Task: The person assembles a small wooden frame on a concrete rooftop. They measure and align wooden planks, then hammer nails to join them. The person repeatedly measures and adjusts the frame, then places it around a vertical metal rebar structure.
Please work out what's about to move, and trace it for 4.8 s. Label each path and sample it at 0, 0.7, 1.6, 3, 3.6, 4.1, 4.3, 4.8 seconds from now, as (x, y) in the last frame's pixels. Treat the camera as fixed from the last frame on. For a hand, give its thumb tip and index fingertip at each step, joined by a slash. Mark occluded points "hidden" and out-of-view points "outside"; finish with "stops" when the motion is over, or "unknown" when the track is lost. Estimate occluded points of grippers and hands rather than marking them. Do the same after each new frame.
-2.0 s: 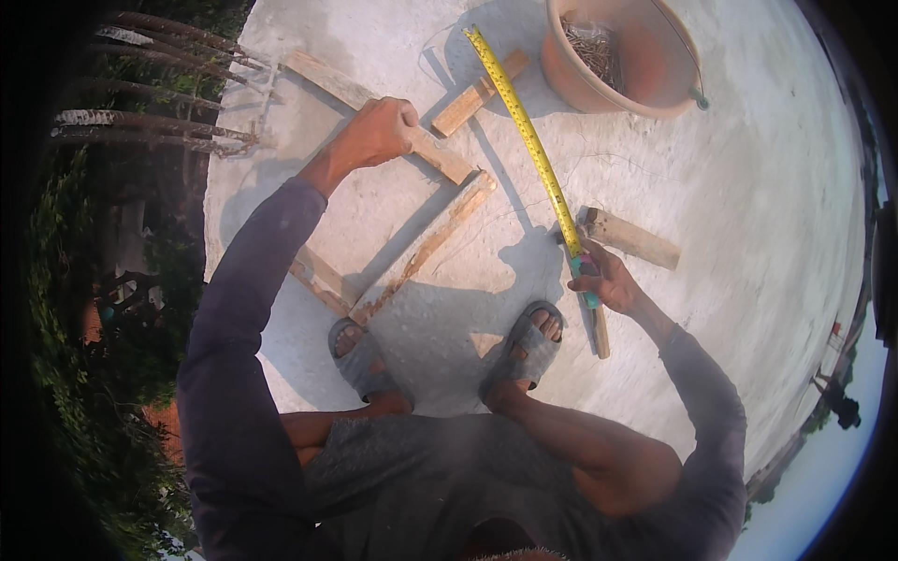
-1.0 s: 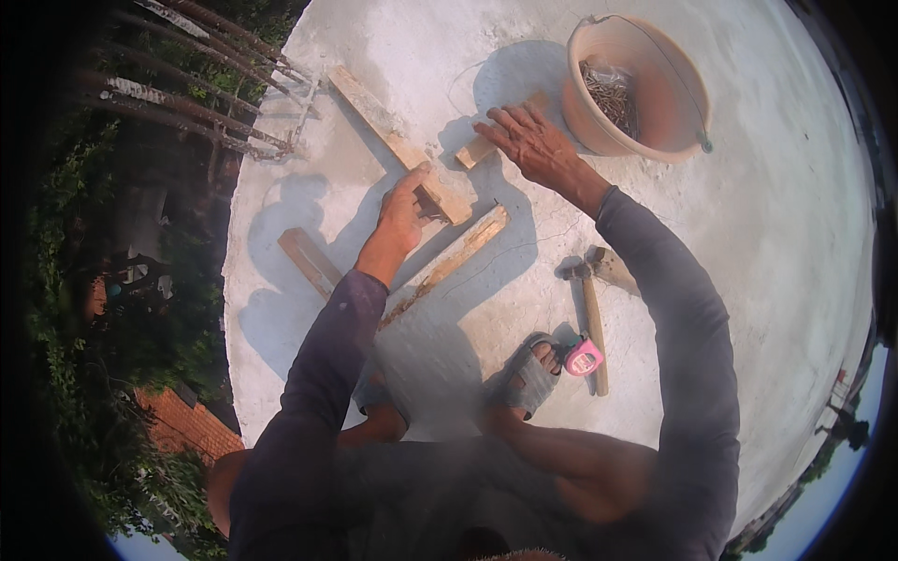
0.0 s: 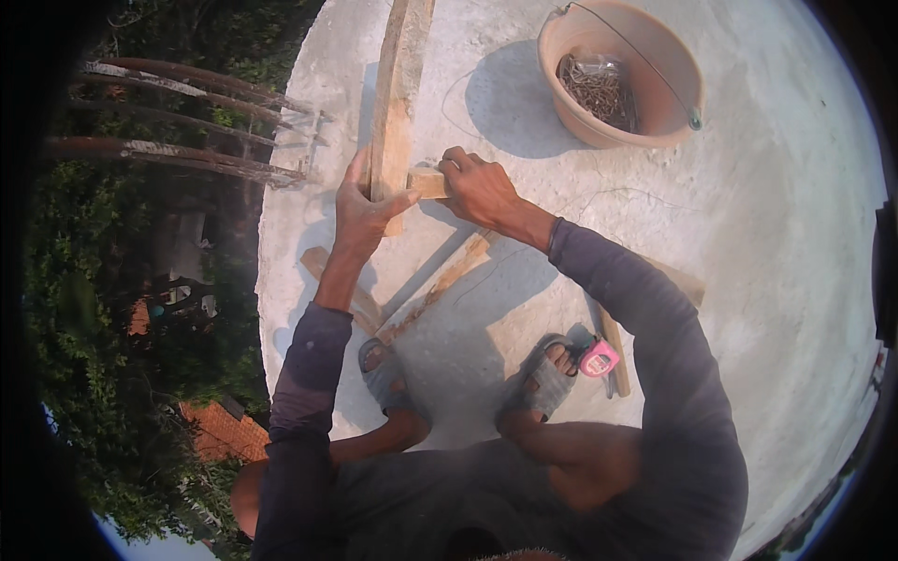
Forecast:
long pale wooden plank: (398, 98) (448, 58) (490, 67) (497, 68) (497, 68) (496, 68) (494, 68) (493, 79)
short light wooden batten: (438, 184) (433, 178) (470, 176) stops
left hand: (416, 193)/(381, 144) (420, 175)/(392, 130) (440, 188)/(411, 124) (443, 186)/(414, 117) unknown
right hand: (447, 194)/(449, 173) (433, 192)/(438, 154) (580, 64)/(573, 56) (581, 66)/(574, 59) (585, 81)/(566, 74) (580, 86)/(561, 75) (594, 69)/(581, 54) (616, 115)/(614, 97)

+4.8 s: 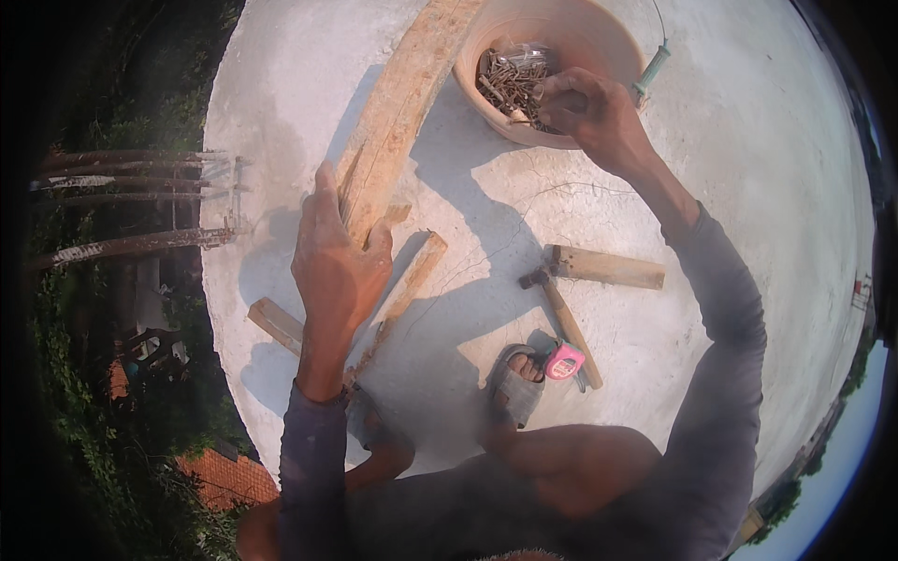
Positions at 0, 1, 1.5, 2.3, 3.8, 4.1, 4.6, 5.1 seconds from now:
long pale wooden plank: (400, 105) (402, 93) (405, 96) (425, 43) (385, 129) (395, 115) (398, 106) (394, 112)
wooden-handled ball-peen hammer: (567, 321) (567, 321) (567, 321) (567, 321) (561, 312) (560, 301) (578, 278) (479, 229)
small metal nail: hidden hidden (534, 61) (335, 192) (342, 218) (347, 224) (353, 205) (354, 203)
left hand: (371, 229)/(322, 164) (368, 233)/(322, 162) (370, 232)/(324, 164) (390, 212)/(328, 172) (359, 200)/(347, 195) (371, 200)/(356, 199) (375, 199)/(361, 196) (373, 199)/(360, 190)
right hand: (546, 116)/(542, 96) (518, 80)/(495, 74) (547, 81)/(534, 56) (381, 207)/(360, 170) (558, 323)/(573, 307) (562, 322)/(572, 302) (577, 319)/(578, 272) (474, 301)/(508, 190)

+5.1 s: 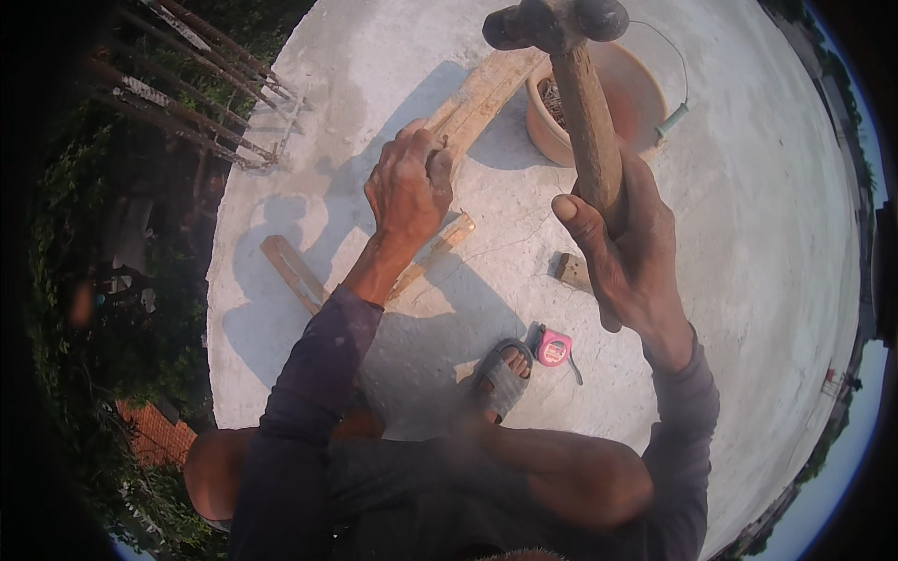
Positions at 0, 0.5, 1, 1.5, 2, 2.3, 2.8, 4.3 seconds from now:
long pale wooden plank: (484, 93) (468, 116) (491, 88) (475, 87) (474, 84) (488, 78) (500, 75) (484, 92)
wooden-handled ball-peen hammer: (592, 126) (538, 155) (546, 174) (508, 184) (504, 181) (508, 182) (527, 171) (630, 139)
left hand: (443, 154)/(434, 144) (444, 156)/(434, 145) (443, 165)/(428, 138) (435, 172)/(412, 117) (431, 171)/(405, 116) (437, 172)/(407, 116) (437, 170)/(414, 120) (446, 172)/(420, 117)
right hand: (543, 212)/(575, 151) (521, 221)/(556, 138) (510, 213)/(539, 164) (483, 211)/(505, 176) (478, 209)/(502, 172) (481, 209)/(507, 168) (521, 230)/(546, 146) (545, 219)/(596, 136)

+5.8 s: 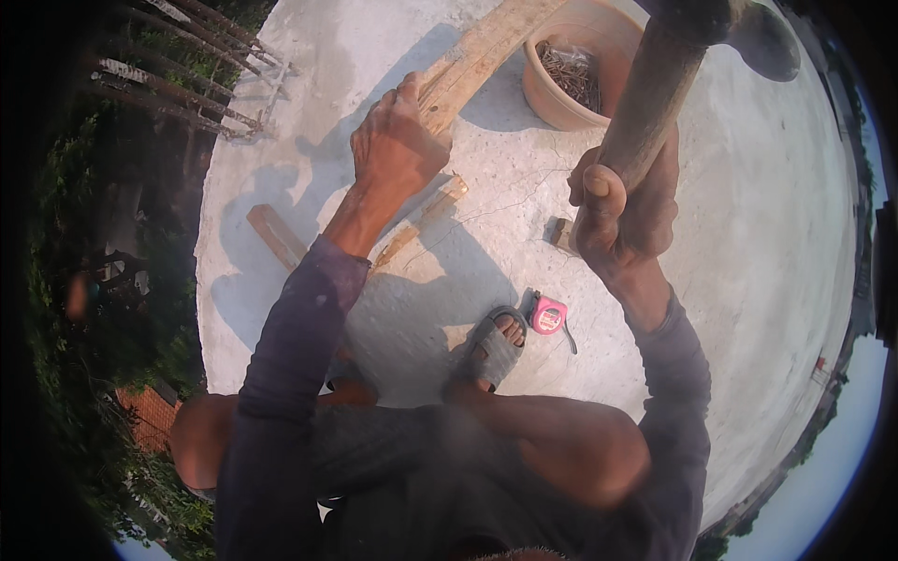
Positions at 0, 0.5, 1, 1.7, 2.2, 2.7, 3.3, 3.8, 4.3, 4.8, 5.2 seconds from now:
long pale wooden plank: (477, 56) (498, 38) (502, 65) (423, 49) (334, 104) (341, 133) (324, 117) (320, 131) (375, 100) (406, 126) (396, 130)
short light wooden batten: hidden hidden (445, 142) (420, 156) (408, 145) (419, 162) (418, 162) (415, 179) (453, 116) (471, 154) (471, 156)
long cement-stained wooden plank: (414, 227) (414, 227) (414, 227) (414, 227) (414, 227) (414, 227) (389, 249) (440, 285) (479, 303) (467, 299) (449, 303)
short reddish wooden plank: (282, 241) (282, 241) (282, 241) (282, 241) (282, 241) (282, 241) (276, 243) (337, 254) (376, 243) (366, 252) (356, 235)
wooden-handled ball-peen hammer: (648, 112) (505, 129) (594, 216) (554, 252) (544, 219) (572, 190) (590, 208) stops
left hand: (440, 131)/(411, 77) (439, 130)/(413, 78) (454, 112)/(435, 39) (371, 114)/(361, 79) (330, 153)/(339, 146) (354, 167)/(359, 163) (344, 169)/(352, 158) (343, 167)/(348, 151) (369, 116)/(384, 111) (406, 136)/(409, 138) (362, 179)/(324, 171)
right hand: (537, 176)/(576, 100) (513, 185)/(533, 122) (579, 240)/(596, 216) (551, 286)/(564, 260) (546, 254)/(555, 235) (584, 216)/(597, 193) (405, 258)/(378, 227) (462, 289)/(459, 264) (496, 309)/(490, 288) (487, 299)/(480, 278) (472, 320)/(472, 283)

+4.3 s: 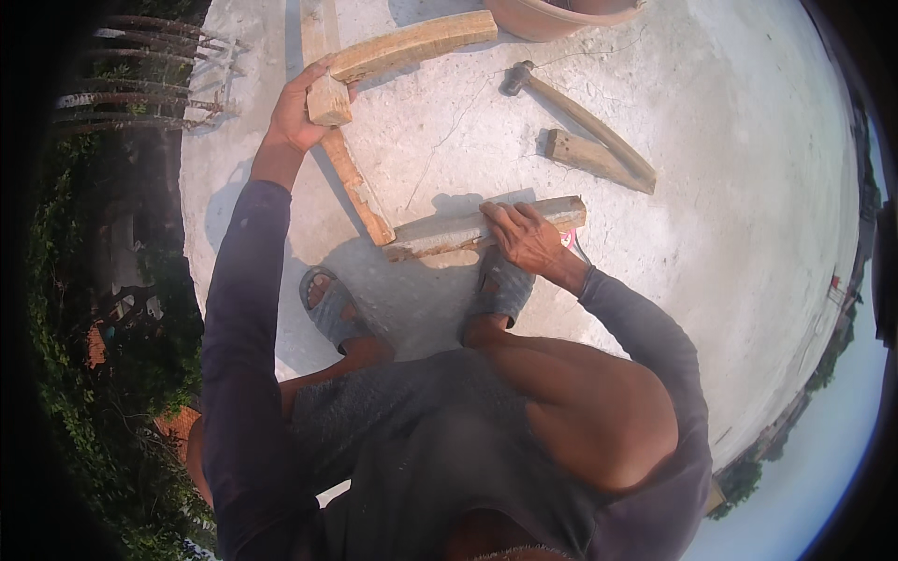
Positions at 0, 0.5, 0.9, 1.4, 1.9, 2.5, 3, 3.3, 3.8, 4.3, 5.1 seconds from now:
long pale wooden plank: (320, 35) (361, 56) (347, 57) stops
short light wooden batten: (414, 42) (442, 78) stops
long cement-stained wooden plank: (480, 230) (466, 228) (446, 235) (419, 239) (423, 216) (456, 151) (474, 147) (473, 153) (450, 165) (446, 100) (366, 11)
short reddish wooden plank: (355, 185) (347, 197) (329, 182) (310, 155) (317, 104) (270, 62) (292, 53) (313, 42) (396, 4) outside outside
wooden-handled ball-peen hammer: (582, 118) (582, 118) (582, 118) (582, 118) (582, 118) (582, 118) (582, 118) (582, 118) (582, 118) (582, 118) (563, 112)
left hand: (326, 64)/(342, 57) (370, 76)/(375, 78) (331, 127)/(292, 132) (344, 166)/(328, 157) (342, 124)/(353, 105) (316, 54)/(270, 71) (330, 40)/(293, 53) (349, 39)/(327, 38) outside/(365, 7) (493, 129)/(468, 105) (371, 61)/outside
right hand: (500, 236)/(490, 215) (489, 228)/(477, 207) (477, 251)/(469, 212) (475, 249)/(446, 207) (476, 234)/(445, 185) (500, 166)/(464, 116) (507, 156)/(482, 114) (507, 178)/(483, 124) (484, 203)/(476, 139) (453, 193)/(497, 122) (578, 140)/(592, 124)

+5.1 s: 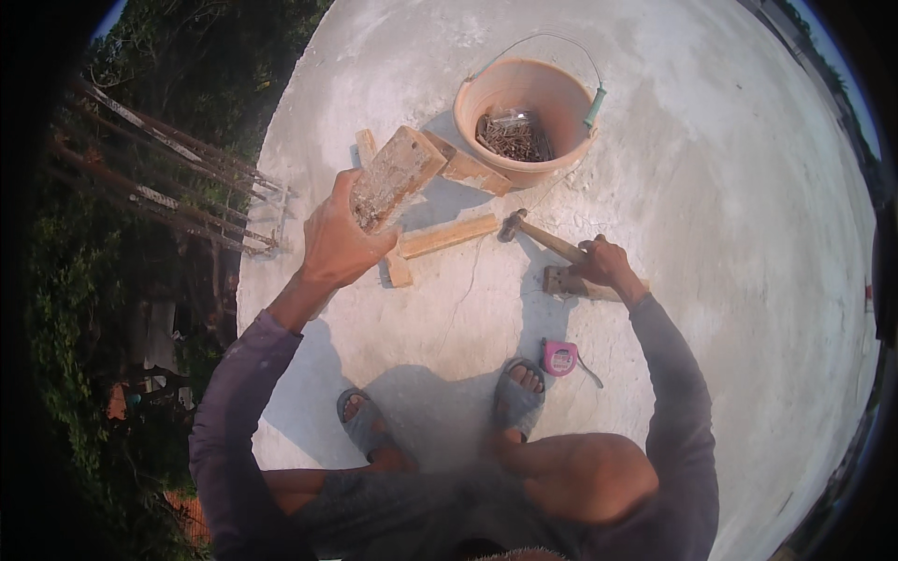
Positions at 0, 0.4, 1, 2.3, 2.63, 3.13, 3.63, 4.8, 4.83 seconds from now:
long cement-stained wooden plank: (376, 196) (393, 221) (580, 199) (500, 327) (520, 322) (487, 261) (457, 267) (498, 279) (503, 285)
short reddish wooden plank: (469, 168) (531, 188) (624, 204) (658, 172) stops
wooden-handled ball-peen hammer: (558, 245) (629, 278) (765, 286) (627, 299) (623, 295) (632, 306) (615, 306) (609, 313) (609, 313)
left hand: (385, 230)/(365, 176) (422, 238)/(406, 188) (582, 225)/(583, 177) (528, 280)/(539, 295) (547, 268)/(549, 289) (504, 210)/(506, 218) (450, 195)/(450, 194) (491, 269)/(484, 258) (502, 280)/(492, 268)
right hand: (573, 269)/(585, 251) (613, 305)/(621, 296) (714, 300)/(732, 294) (605, 317)/(614, 318) (603, 315)/(613, 316) (618, 320)/(628, 327) (604, 325)/(617, 324) (564, 266)/(529, 268) (564, 268)/(530, 270)

